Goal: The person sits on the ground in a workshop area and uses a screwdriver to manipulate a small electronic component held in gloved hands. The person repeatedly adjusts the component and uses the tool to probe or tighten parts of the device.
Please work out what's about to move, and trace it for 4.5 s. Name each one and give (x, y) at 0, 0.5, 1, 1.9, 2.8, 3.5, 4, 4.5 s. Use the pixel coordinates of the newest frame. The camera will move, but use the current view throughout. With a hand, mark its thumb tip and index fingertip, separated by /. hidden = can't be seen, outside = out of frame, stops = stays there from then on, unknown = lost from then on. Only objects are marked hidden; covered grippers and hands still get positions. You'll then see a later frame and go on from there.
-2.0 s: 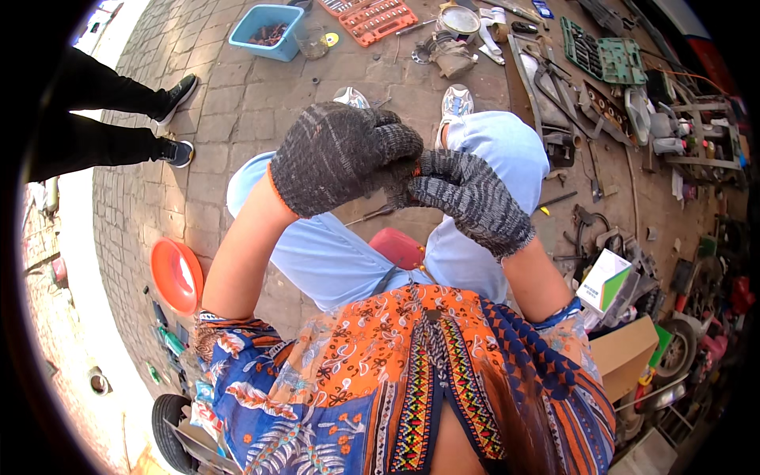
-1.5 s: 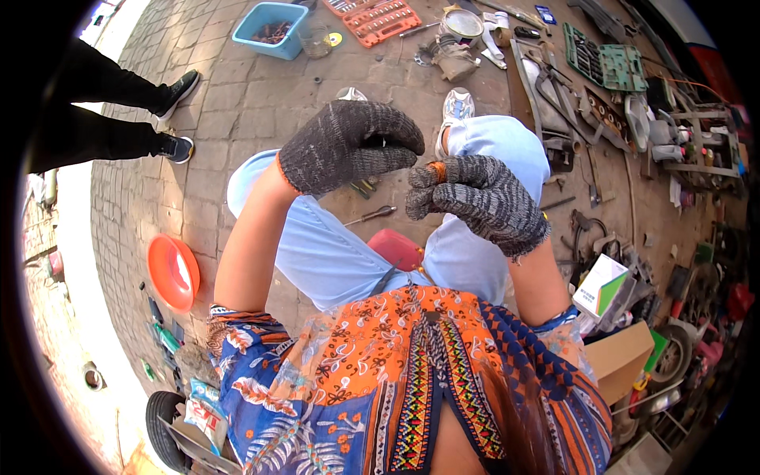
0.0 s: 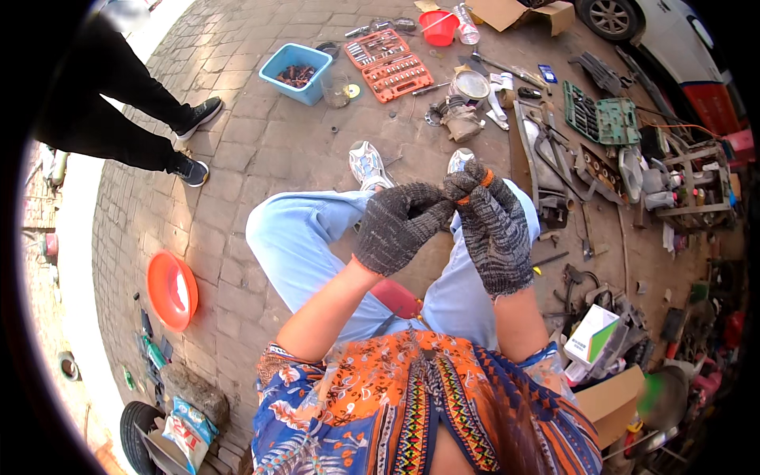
coil of copper wire: (477, 188) (384, 165) (390, 136) (412, 138) (459, 122) (450, 108) (439, 182) (420, 138)
left hand: (444, 209)/(441, 197) (381, 183)/(385, 174) (380, 173)/(382, 160) (388, 147)/(392, 140) (410, 173)/(415, 163) (403, 196)/(408, 183) (386, 170)/(391, 159) (402, 188)/(407, 173)
right hand: (478, 193)/(469, 169) (385, 185)/(379, 170) (410, 171)/(388, 145) (413, 187)/(412, 136) (532, 121)/(456, 114) (438, 173)/(450, 115) (468, 142)/(440, 147) (426, 176)/(421, 139)

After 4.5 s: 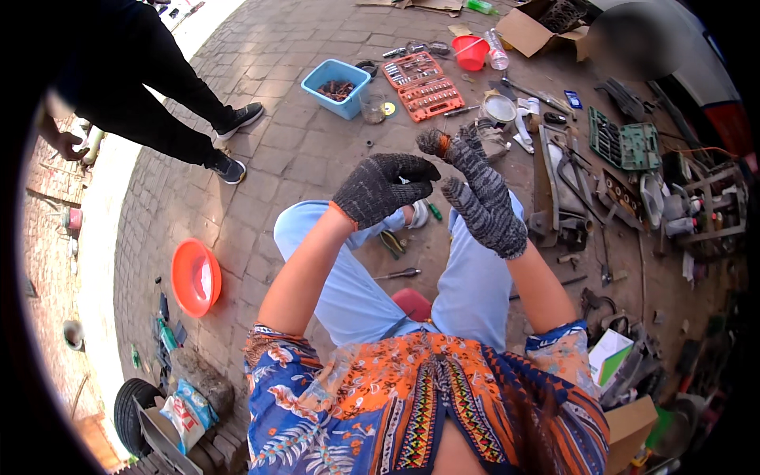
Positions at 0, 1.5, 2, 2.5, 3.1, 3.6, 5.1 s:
coil of copper wire: (443, 145) (502, 150) (482, 150) (521, 147) (560, 162) (576, 160) (588, 154)
small electronic component core: hidden (421, 177) (452, 205) (452, 205) (452, 205) (474, 208) (438, 188)
left hand: (426, 189)/(431, 177) (412, 175)/(416, 161) (398, 187)/(402, 166) (456, 216)/(461, 191) (466, 226)/(462, 176) (489, 228)/(492, 203) (446, 203)/(452, 192)
right hand: (447, 178)/(444, 146) (551, 192)/(507, 127) (496, 182)/(471, 133) (566, 198)/(522, 127) (593, 222)/(546, 133) (604, 222)/(563, 135) (618, 211)/(598, 140)

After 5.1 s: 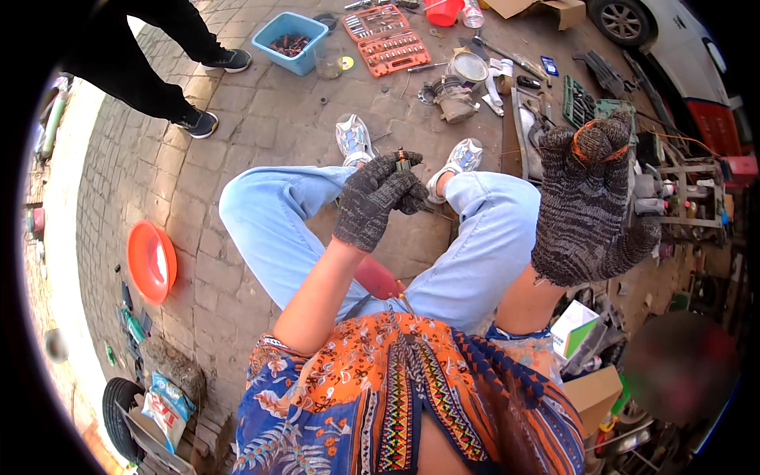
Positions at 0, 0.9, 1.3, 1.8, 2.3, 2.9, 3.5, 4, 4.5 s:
coil of copper wire: (600, 144) (459, 125) (475, 143) (425, 158) (423, 152) (417, 162) (409, 169) (419, 176) (424, 159)
small electronic component core: (403, 163) (428, 184) hidden hidden hidden hidden hidden hidden hidden
left hand: (409, 176)/(416, 161) (427, 201)/(425, 164) (394, 160)/(399, 166) (390, 160)/(399, 141) (408, 172)/(402, 147) (401, 168)/(395, 158) (395, 169)/(389, 156) (404, 175)/(405, 149) (424, 186)/(423, 141)
right hand: (627, 219)/(613, 130) (435, 185)/(444, 120) (441, 175)/(446, 139) (427, 180)/(415, 162) (420, 190)/(417, 156) (421, 192)/(417, 175) (422, 185)/(437, 145) (437, 170)/(434, 164) (435, 162)/(432, 157)

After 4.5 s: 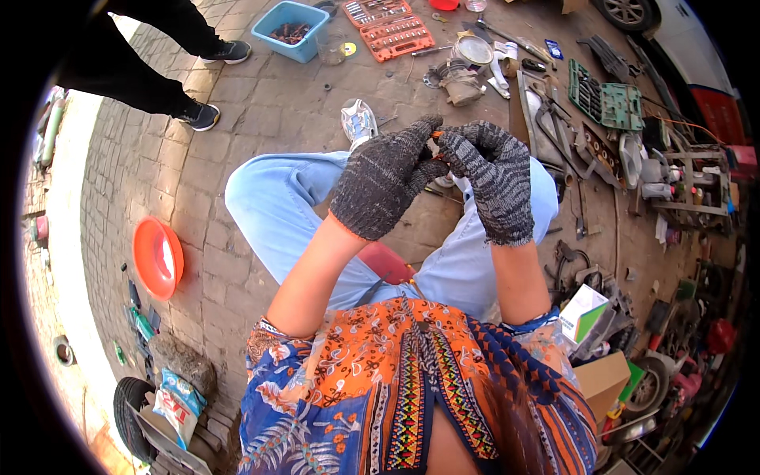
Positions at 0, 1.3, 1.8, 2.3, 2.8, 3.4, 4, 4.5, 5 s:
coil of copper wire: (436, 140) hidden (459, 152) (460, 135) (433, 91) (444, 183) (445, 192) (409, 180) (412, 142)
left hand: (436, 168)/(434, 122) (436, 190)/(447, 183) (450, 181)/(455, 137) (431, 152)/(444, 128) (419, 114)/(430, 108) (423, 186)/(431, 160) (418, 183)/(422, 176) (391, 169)/(387, 158) (405, 155)/(396, 144)
right hand: (448, 143)/(444, 138) (445, 161)/(444, 154) (482, 133)/(475, 124) (480, 127)/(467, 116) (445, 127)/(429, 106) (446, 155)/(436, 142) (463, 151)/(452, 151) (454, 166)/(444, 166) (442, 191)/(435, 190)

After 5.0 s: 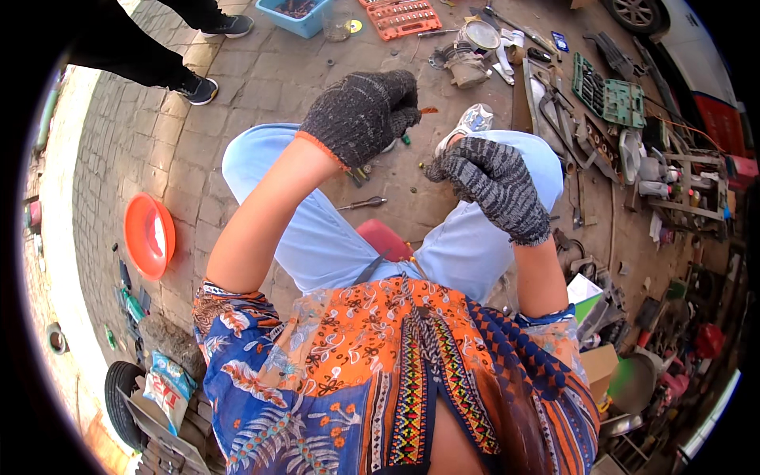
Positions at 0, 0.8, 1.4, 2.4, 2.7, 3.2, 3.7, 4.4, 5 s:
coil of copper wire: (425, 112) (429, 150) (449, 116) (415, 178) (407, 89) (443, 124) (468, 129) (476, 146) (503, 109)
left hand: (417, 125)/(408, 113) (412, 141)/(408, 140) (416, 122)/(417, 129) (395, 165)/(389, 164) (382, 102)/(393, 106) (426, 151)/(423, 136) (422, 159)/(422, 137) (449, 143)/(453, 135) (458, 159)/(467, 144)
right hand: (455, 163)/(446, 162) (464, 146)/(454, 144) (450, 147)/(442, 146) (441, 129)/(437, 119) (440, 155)/(435, 135) (447, 171)/(455, 153) (463, 164)/(459, 149) (508, 154)/(501, 136) (513, 142)/(514, 119)

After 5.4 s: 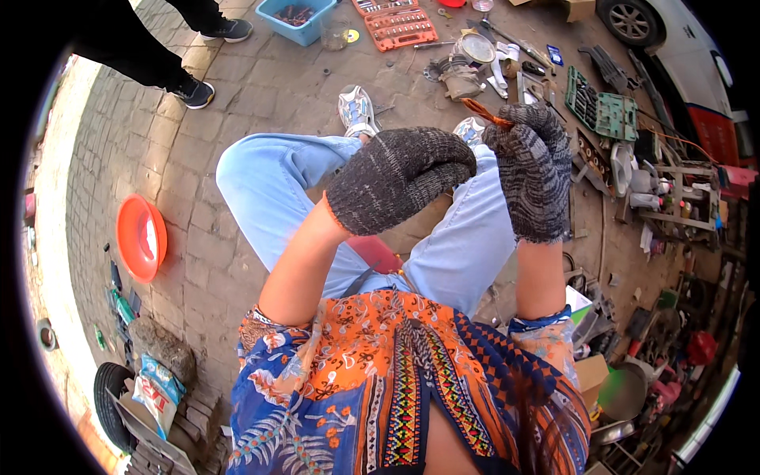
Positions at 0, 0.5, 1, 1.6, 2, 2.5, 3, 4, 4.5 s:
coil of copper wire: (487, 114) (469, 150) (509, 153) (457, 185) (464, 218) (498, 126) (471, 169) (467, 156) (448, 231)
left hand: (453, 172)/(458, 159) (444, 157)/(450, 145) (446, 159)/(452, 147) (440, 152)/(446, 142) (444, 164)/(451, 150) (455, 188)/(465, 175) (443, 181)/(455, 166) (442, 188)/(452, 174) (440, 162)/(447, 159)
right hand: (504, 150)/(510, 129) (487, 164)/(496, 141) (513, 154)/(517, 136) (493, 179)/(497, 164) (503, 192)/(507, 175) (513, 162)/(518, 147) (495, 187)/(495, 173) (490, 176)/(488, 163) (488, 203)/(488, 190)

